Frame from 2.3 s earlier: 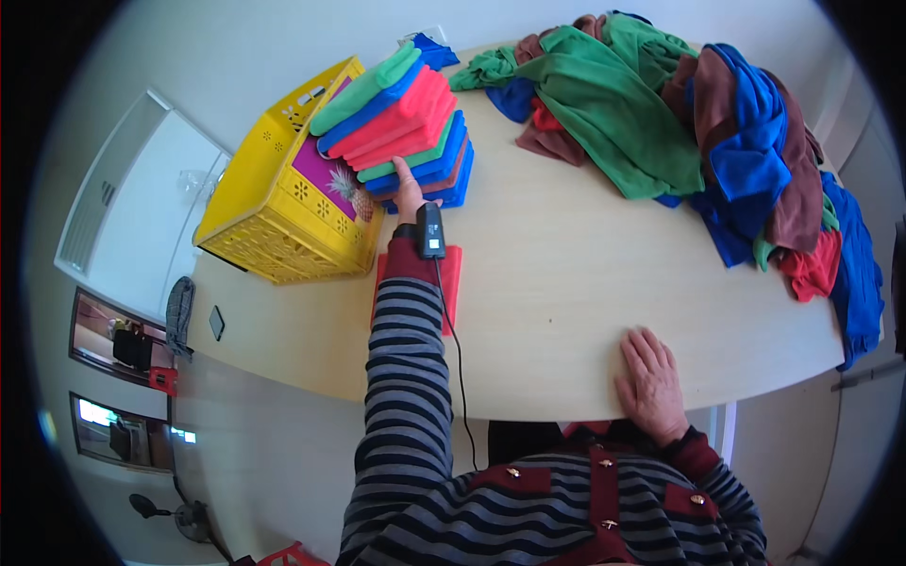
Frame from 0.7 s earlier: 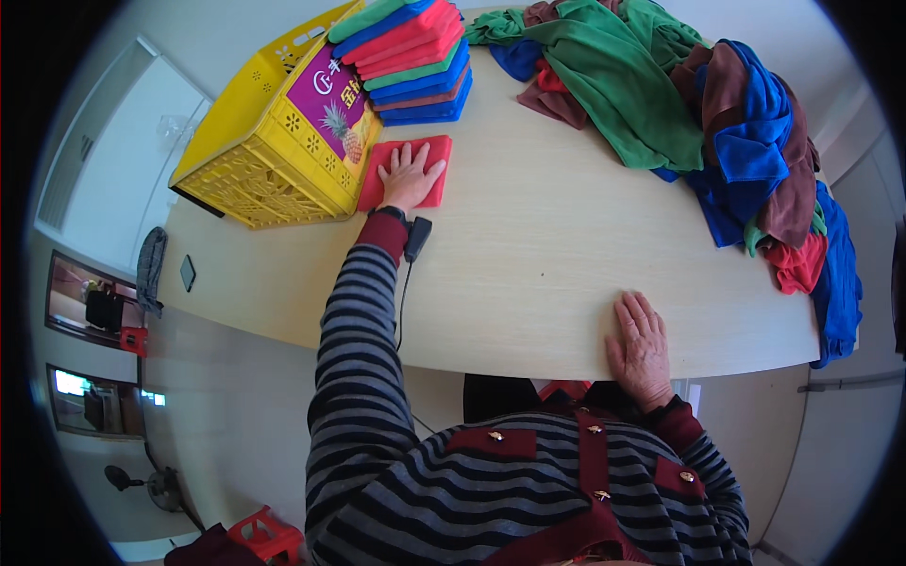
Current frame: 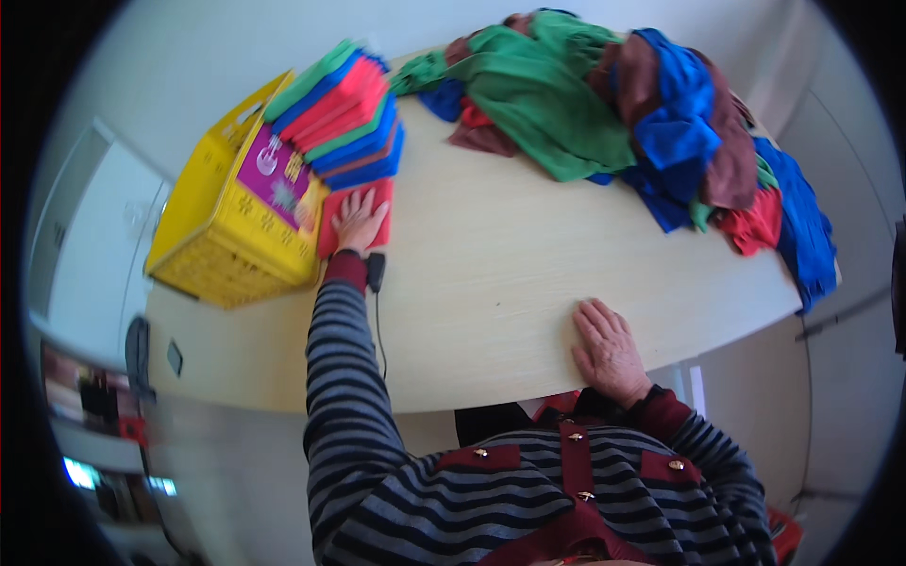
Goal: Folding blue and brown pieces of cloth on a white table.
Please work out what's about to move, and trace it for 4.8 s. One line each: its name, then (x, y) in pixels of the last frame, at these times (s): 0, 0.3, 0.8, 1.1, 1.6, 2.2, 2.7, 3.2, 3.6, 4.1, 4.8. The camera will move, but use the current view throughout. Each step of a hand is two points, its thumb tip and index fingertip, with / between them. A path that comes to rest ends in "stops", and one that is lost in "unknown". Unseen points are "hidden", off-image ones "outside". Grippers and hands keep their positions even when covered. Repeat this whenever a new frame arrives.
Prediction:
folded red cloth: (357, 218) (311, 285) (332, 146) stops
bright blue cloth: (679, 113) (679, 113) (679, 113) (460, 136) (420, 229) (390, 290) (398, 353) (382, 408) (375, 433) (386, 282) (381, 222)
bunch of brown and blue cloths: hidden hidden hidden hidden (515, 122) (515, 122) (500, 149) (453, 131) (497, 139) (689, 94) (682, 160)
left hand: (387, 206)/(369, 189) (335, 269)/(315, 262) (450, 160)/(452, 173) (428, 174)/(432, 173) (319, 309)/(314, 289) (283, 341)/(285, 328) (232, 404)/(232, 389) unknown
right hand: (581, 349)/(582, 312) (533, 344)/(526, 309) (498, 363)/(486, 332) (494, 379)/(484, 351) (509, 325)/(510, 315) (417, 249)/(410, 244) (482, 183)/(467, 168) (463, 87)/(459, 63) (525, 98)/(542, 76) (659, 60)/(649, 48) (547, 80)/(539, 71)

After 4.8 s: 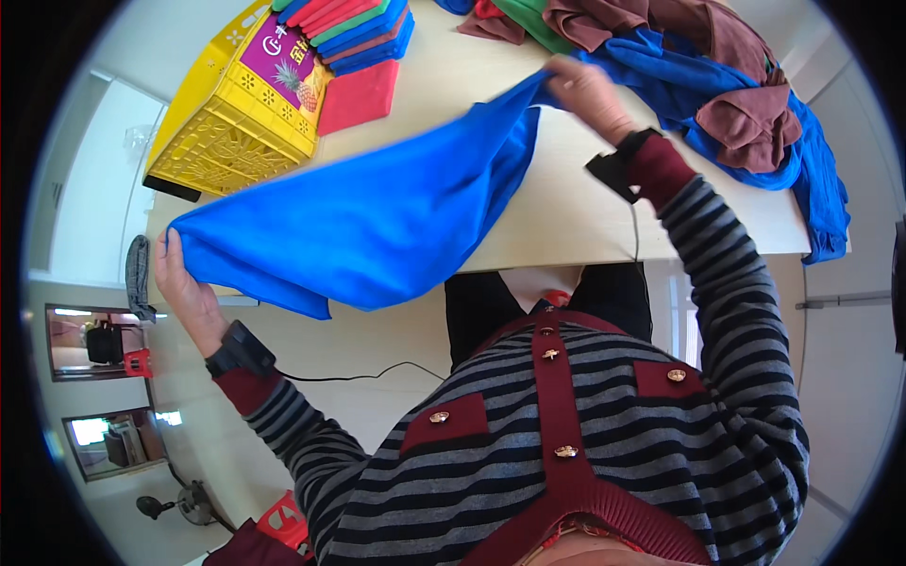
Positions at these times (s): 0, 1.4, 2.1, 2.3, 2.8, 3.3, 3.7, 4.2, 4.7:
bright blue cloth: (382, 219) (456, 118) (445, 133) (439, 164) (439, 231) (423, 228) (425, 236) (427, 237) (418, 217)
left hand: (169, 234)/(172, 223) (182, 178)/(191, 165) (196, 177)/(202, 170) (225, 245)/(229, 236) (280, 316)/(282, 311) (323, 222)/(312, 212) (408, 198)/(395, 180) (406, 200)/(400, 189) (447, 271)/(436, 257)
right hand: (549, 79)/(542, 70) (712, 45)/(707, 47) (706, 62)/(693, 60) (696, 114)/(686, 116) (635, 233)/(628, 230) (524, 194)/(514, 186) (422, 200)/(405, 179) (416, 204)/(401, 184) (411, 158)/(407, 146)

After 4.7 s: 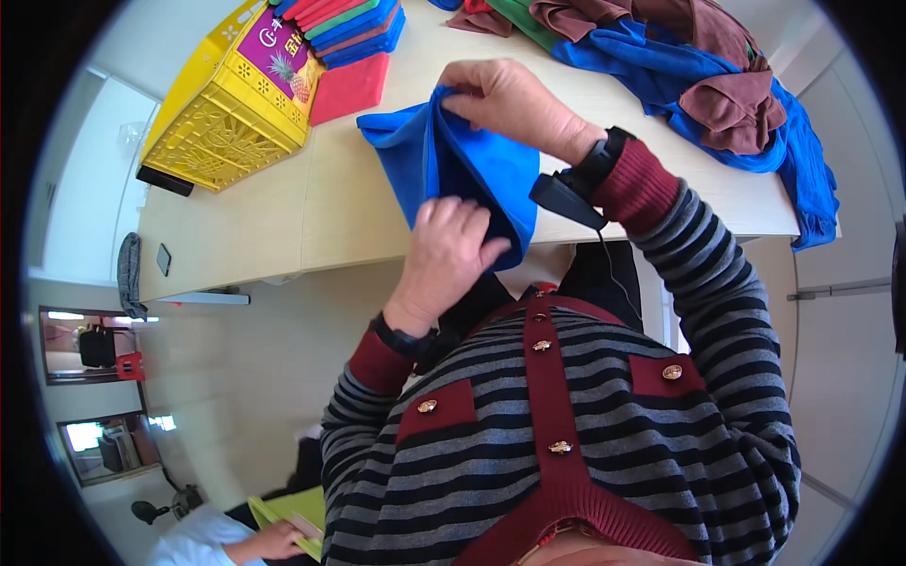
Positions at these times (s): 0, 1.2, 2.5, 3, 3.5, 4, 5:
bright blue cloth: (460, 170) (522, 86) (541, 112) (508, 132) (504, 141) (529, 138) (527, 153)
left hand: (490, 227)/(479, 213) (235, 148)/(222, 135) (413, 178)/(434, 150) (430, 219)/(428, 214) (403, 231)/(402, 224) (533, 57)/(531, 52) (568, 78)/(566, 79)
right hand: (448, 102)/(441, 88) outside (469, 191)/(462, 180) (562, 196)/(553, 181) (612, 197)/(609, 187) (576, 213)/(576, 196) (613, 207)/(620, 203)

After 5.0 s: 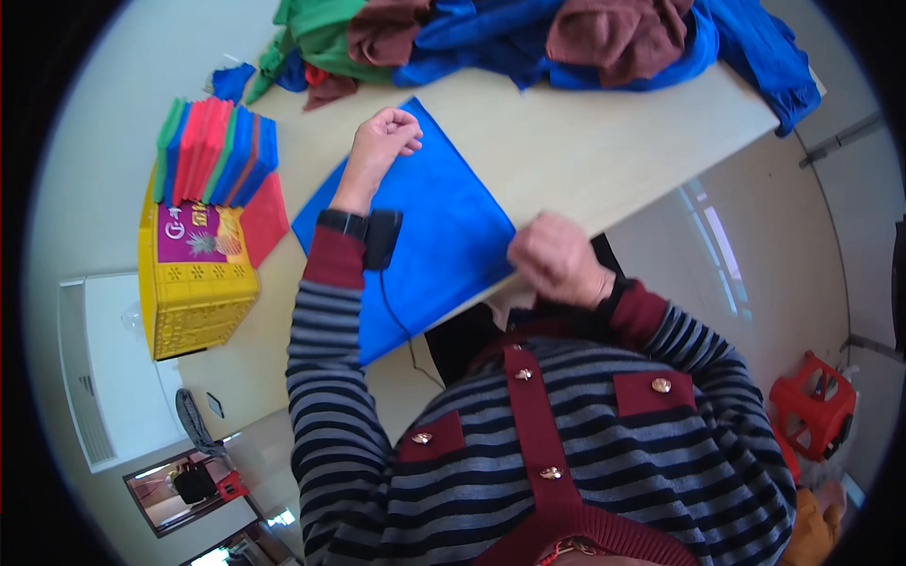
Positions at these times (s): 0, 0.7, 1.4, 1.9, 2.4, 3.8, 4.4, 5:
bright blue cloth: (418, 233) (389, 248) (392, 255) (392, 257) (391, 252) (381, 260) (382, 258) (360, 254)
left hand: (417, 127)/(417, 127) (498, 251)/(495, 244) (502, 266)/(497, 261) (499, 262)/(494, 256) (496, 259)/(490, 257) (483, 261)/(479, 266) (395, 343)/(388, 342) (320, 345)/(312, 347)
right hand: (518, 261)/(521, 255) (527, 263)/(518, 246) (522, 252)/(521, 245) (514, 242)/(516, 237) (506, 240)/(501, 236) (500, 255)/(497, 249) (517, 242)/(504, 239) (490, 195)/(477, 194)

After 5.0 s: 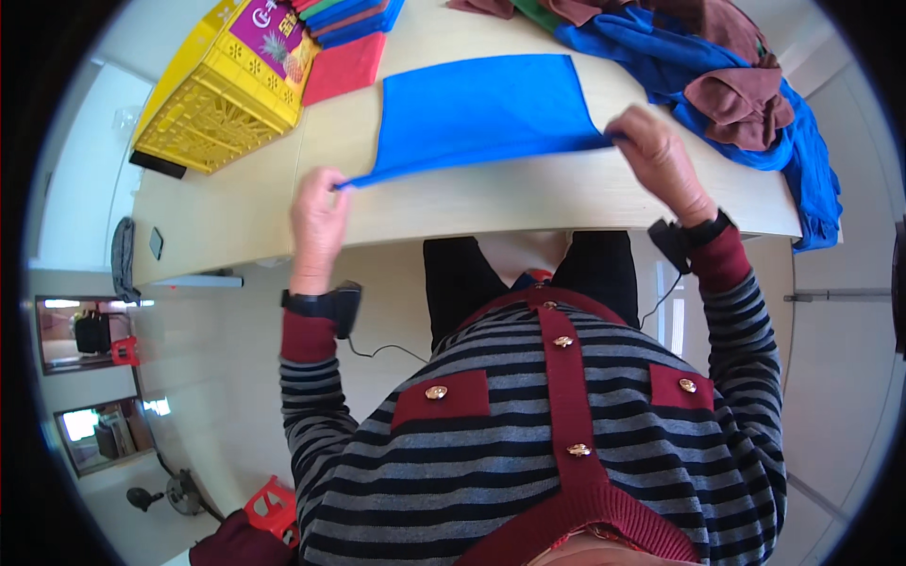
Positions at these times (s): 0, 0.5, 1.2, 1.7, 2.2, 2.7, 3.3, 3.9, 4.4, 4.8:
bright blue cloth: (481, 113) (481, 98) (506, 97) (493, 134) (483, 136) (489, 143) stops
left hand: (346, 189)/(339, 185) (253, 47)/(249, 46) (371, 190)/(376, 181) (374, 237)/(373, 229) (440, 158)/(425, 125) (461, 119)/(444, 88) (431, 99)/(414, 75) (417, 93)/(398, 75) (419, 136)/(402, 108) (438, 174)/(426, 143)
right hand: (620, 139)/(615, 131) outside (636, 130)/(629, 121) (611, 200)/(608, 193) (526, 160)/(537, 121) (496, 106)/(507, 74) (510, 80)/(523, 56) (526, 72)/(541, 54) (531, 122)/(539, 91) (516, 165)/(528, 128)

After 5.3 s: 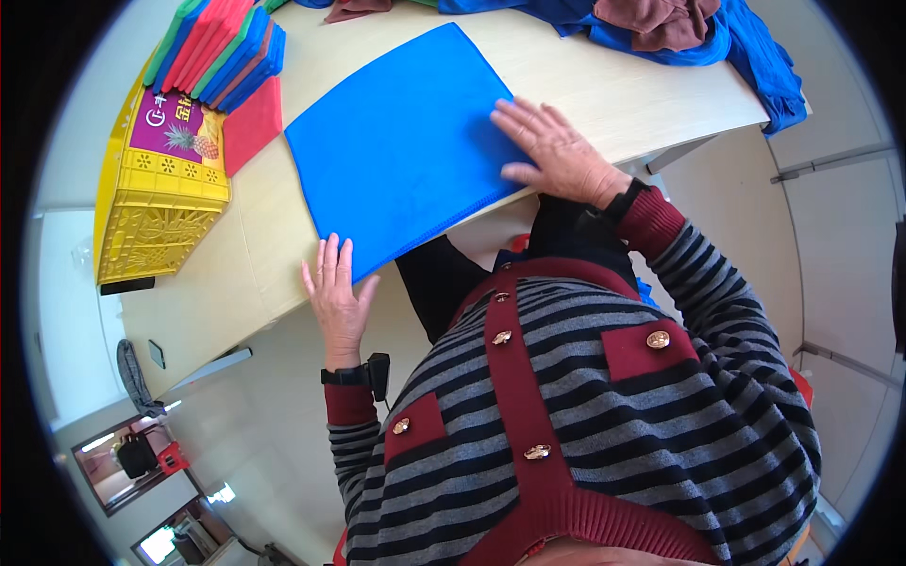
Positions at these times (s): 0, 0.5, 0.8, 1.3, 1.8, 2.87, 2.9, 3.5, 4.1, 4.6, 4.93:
bright blue cloth: (403, 149) (409, 171) (400, 172) (394, 154) (394, 147) (413, 150) stops
left hand: (366, 273)/(350, 240) (348, 297)/(345, 290) (309, 272)/(308, 265) (300, 177)/(299, 178) (302, 189)/(296, 200) (338, 194)/(321, 193) (349, 191)/(331, 186) (370, 189)/(344, 163) (337, 192)/(309, 177) (369, 169)/(347, 145) (387, 165)/(368, 138)
right hand: (504, 162)/(502, 107) (533, 202)/(507, 167) (527, 150)/(513, 135) (463, 72)/(476, 64) (489, 88)/(503, 88) (487, 105)/(487, 88) (464, 116)/(462, 93) (432, 150)/(437, 106) (485, 114)/(489, 79) (428, 156)/(421, 118) (430, 142)/(428, 104)

